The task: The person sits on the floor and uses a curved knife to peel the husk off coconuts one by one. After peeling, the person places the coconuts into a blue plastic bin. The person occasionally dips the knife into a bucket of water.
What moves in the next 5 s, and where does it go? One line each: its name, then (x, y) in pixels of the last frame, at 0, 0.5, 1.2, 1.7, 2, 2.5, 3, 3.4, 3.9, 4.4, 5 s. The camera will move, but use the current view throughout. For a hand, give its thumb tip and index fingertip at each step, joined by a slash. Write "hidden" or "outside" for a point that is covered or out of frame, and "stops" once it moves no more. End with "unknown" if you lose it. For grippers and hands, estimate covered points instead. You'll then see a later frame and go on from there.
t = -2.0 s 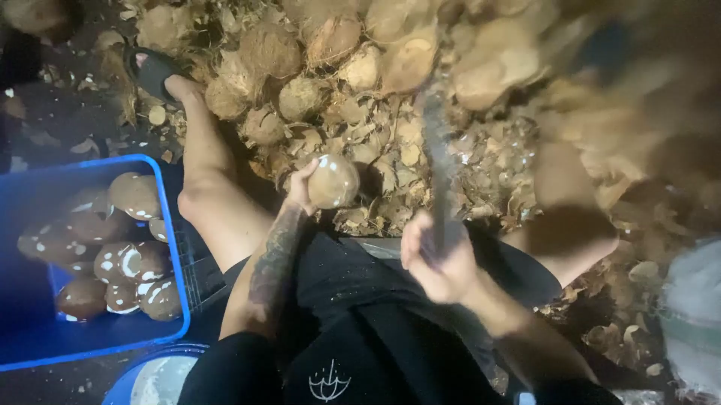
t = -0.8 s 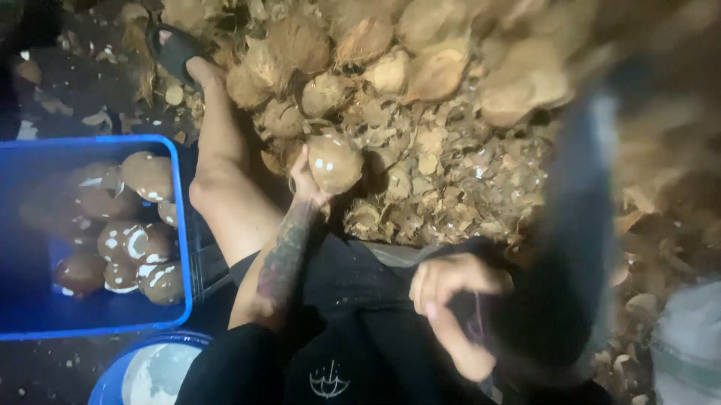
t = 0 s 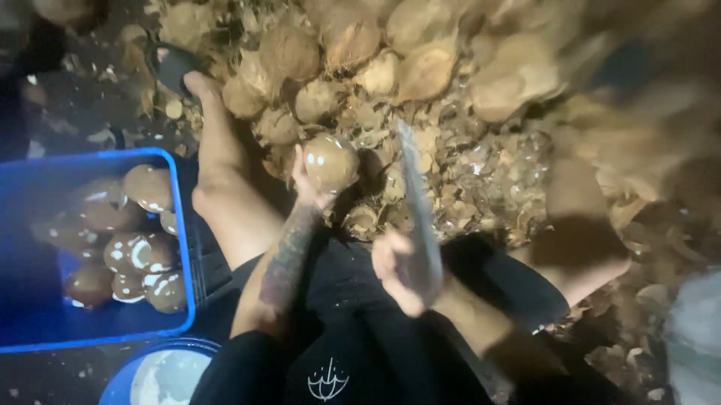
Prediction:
curved knife: (419, 214) (404, 201) (372, 234) (377, 230) (391, 197) (404, 191) (376, 197) (409, 197) (381, 196) (373, 198) (388, 171)
brown coconut with white nicks: (330, 164) (337, 182) (334, 167) (339, 177) (341, 183) (339, 180) (342, 186) (351, 188) (338, 178) stops
left hand: (312, 146)/(331, 145) (320, 153)/(341, 151) (304, 150)/(331, 147) (315, 152)/(342, 150) (333, 166)/(340, 153) (315, 154)/(336, 148) (339, 172)/(340, 152) (333, 163)/(355, 152) (310, 150)/(344, 151) (320, 152)/(338, 155) (315, 149)/(336, 153)
right hand: (394, 257)/(390, 270) (392, 247)/(395, 250) (382, 269)/(388, 244) (396, 252)/(392, 251) (397, 245)/(401, 237) (399, 240)/(405, 237) (390, 244)/(387, 218) (397, 232)/(401, 243) (388, 241)/(388, 233) (389, 243)/(389, 237) (393, 211)/(401, 192)

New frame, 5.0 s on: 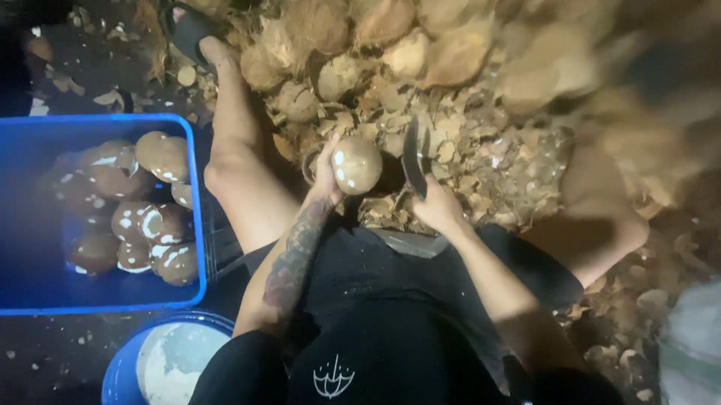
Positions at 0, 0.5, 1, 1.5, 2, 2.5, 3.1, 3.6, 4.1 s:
curved knife: (412, 160) (382, 141) (336, 179) (336, 179) (391, 153) (415, 145) (615, 135) (441, 154) (540, 179)
brown coconut with white nicks: (356, 165) (347, 148) (164, 215) (178, 269) (167, 258) stops
left hand: (338, 131)/(357, 137) (312, 124)/(330, 123) (39, 272)/(108, 234) (65, 291)/(140, 305) (210, 139)/(230, 174) (337, 115)/(353, 142) (439, 188)/(453, 171) (321, 165)/(309, 161) (437, 152)/(431, 125)
right hand: (412, 201)/(420, 182) (370, 155)/(381, 147) (170, 253)/(111, 216) (176, 286)/(137, 276) (397, 172)/(408, 174) (431, 202)/(434, 179) (560, 185)/(567, 173) (444, 204)/(448, 201) (530, 225)/(529, 229)

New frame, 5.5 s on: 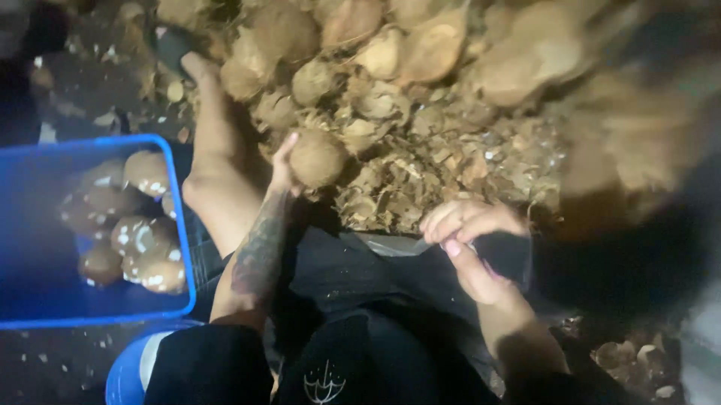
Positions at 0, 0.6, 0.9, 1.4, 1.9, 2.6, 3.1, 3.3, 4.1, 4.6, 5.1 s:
curved knife: (597, 270) (443, 154) (445, 152) outside (715, 152) (338, 200) (346, 202) (383, 195) (486, 310) (507, 222) (447, 172)
small greyish coconut: (318, 159) (339, 175) (374, 216) (354, 172) (324, 158) (313, 160) (320, 162) (312, 163) (320, 170) stops
tuft of coconut husk: hidden (388, 167) (404, 202) hidden hidden hidden hidden hidden hidden hidden hidden
left hand: (296, 133)/(314, 134) (316, 141)/(348, 140) (388, 232)/(406, 184) (381, 190)/(395, 165) (317, 130)/(334, 133) (289, 139)/(312, 135) (296, 136)/(323, 136) (279, 137)/(316, 134) (292, 144)/(320, 140) (302, 143)/(325, 143) (302, 142)/(325, 144)
right hand: (445, 236)/(457, 242) (381, 191)/(392, 172) (402, 203)/(406, 199) outside (653, 137)/(713, 156) (366, 245)/(370, 244) (369, 245)/(370, 233) (386, 237)/(388, 243) (388, 253)/(392, 263) (385, 238)/(394, 244) (386, 229)/(387, 238)

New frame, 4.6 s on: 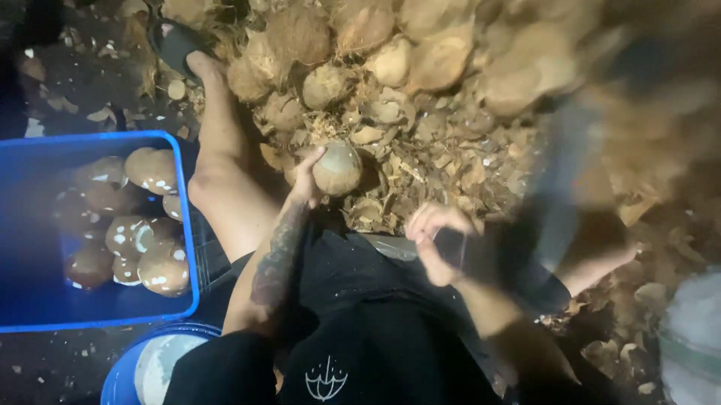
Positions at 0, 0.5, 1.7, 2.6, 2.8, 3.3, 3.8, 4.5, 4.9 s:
curved knife: (541, 214) (480, 169) (556, 275) (546, 144) (536, 200) (516, 310) (552, 221) (375, 193) (455, 136)
small greyish coconut: (336, 168) (334, 172) (335, 172) (334, 160) (335, 165) (335, 178) (333, 174) (330, 168) (323, 154)
right hand: (412, 235)/(420, 241) (410, 227)/(412, 235) (396, 221)/(406, 233) (422, 220)/(430, 215) (387, 221)/(391, 228) (407, 246)/(411, 240) (412, 243)/(420, 238) (390, 241)/(393, 233) (410, 228)/(418, 223)

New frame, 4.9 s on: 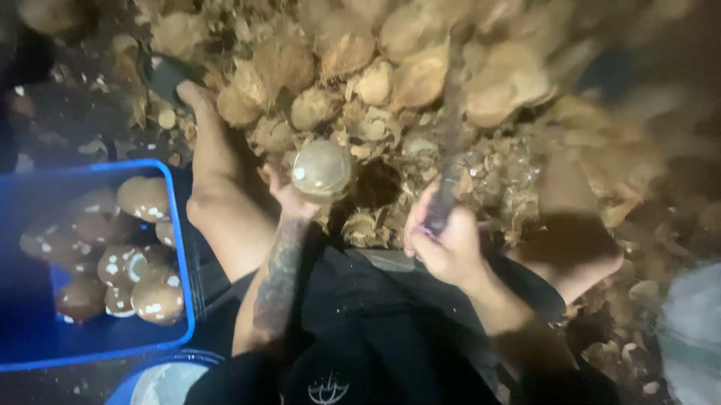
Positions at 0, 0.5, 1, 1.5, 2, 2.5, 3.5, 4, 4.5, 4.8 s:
curved knife: (449, 146) (388, 213) (376, 223) (371, 220) (433, 240) (558, 229) (391, 217) (374, 222) (366, 213) (404, 176)
small greyish coconut: (321, 170) (330, 198) (331, 188) (331, 187) (329, 187) (328, 194) (332, 202) (336, 192) stops
left hand: (310, 160)/(335, 163) (310, 161)/(333, 154) (309, 165)/(323, 156) (316, 161)/(336, 163) (310, 164)/(332, 165) (309, 173)/(325, 163) (312, 181)/(329, 169) (314, 167)/(333, 170) (318, 173)/(335, 176) (293, 164)/(332, 161)
right hand: (411, 237)/(419, 231) (393, 259)/(397, 264) (375, 245)/(377, 265) (376, 255)/(380, 251) (381, 250)/(384, 252) (418, 246)/(430, 255) (383, 252)/(389, 276) (385, 265)/(385, 262) (391, 253)/(388, 231) (404, 222)/(408, 208)

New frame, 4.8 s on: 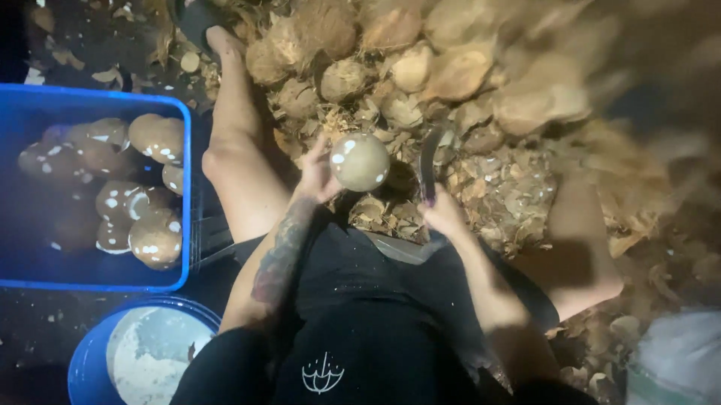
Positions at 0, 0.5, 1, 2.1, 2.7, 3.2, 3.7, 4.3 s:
curved knife: (427, 163) (410, 164) (386, 164) (413, 166) (515, 164) (547, 149) (517, 285) (421, 169)
small greyish coconut: (359, 162) (353, 164) (172, 165) (162, 180) stops
orange-brown husked coconut: (457, 73) (457, 73) (457, 73) (457, 73) (457, 73) (443, 84) (337, 169) (351, 173)
left hand: (326, 126)/(362, 132) (324, 132)/(345, 136) (46, 195)/(111, 165) (297, 125)/(297, 127) (452, 121)/(430, 70) (451, 84)/(423, 65) (332, 140)/(338, 142) (334, 145)/(355, 146)
right hand: (418, 209)/(424, 197) (373, 164)/(379, 152) (170, 150)/(168, 134) (429, 209)/(422, 203) (485, 208)/(487, 194) (482, 194)/(487, 196) (424, 234)/(431, 233) (410, 208)/(421, 207)

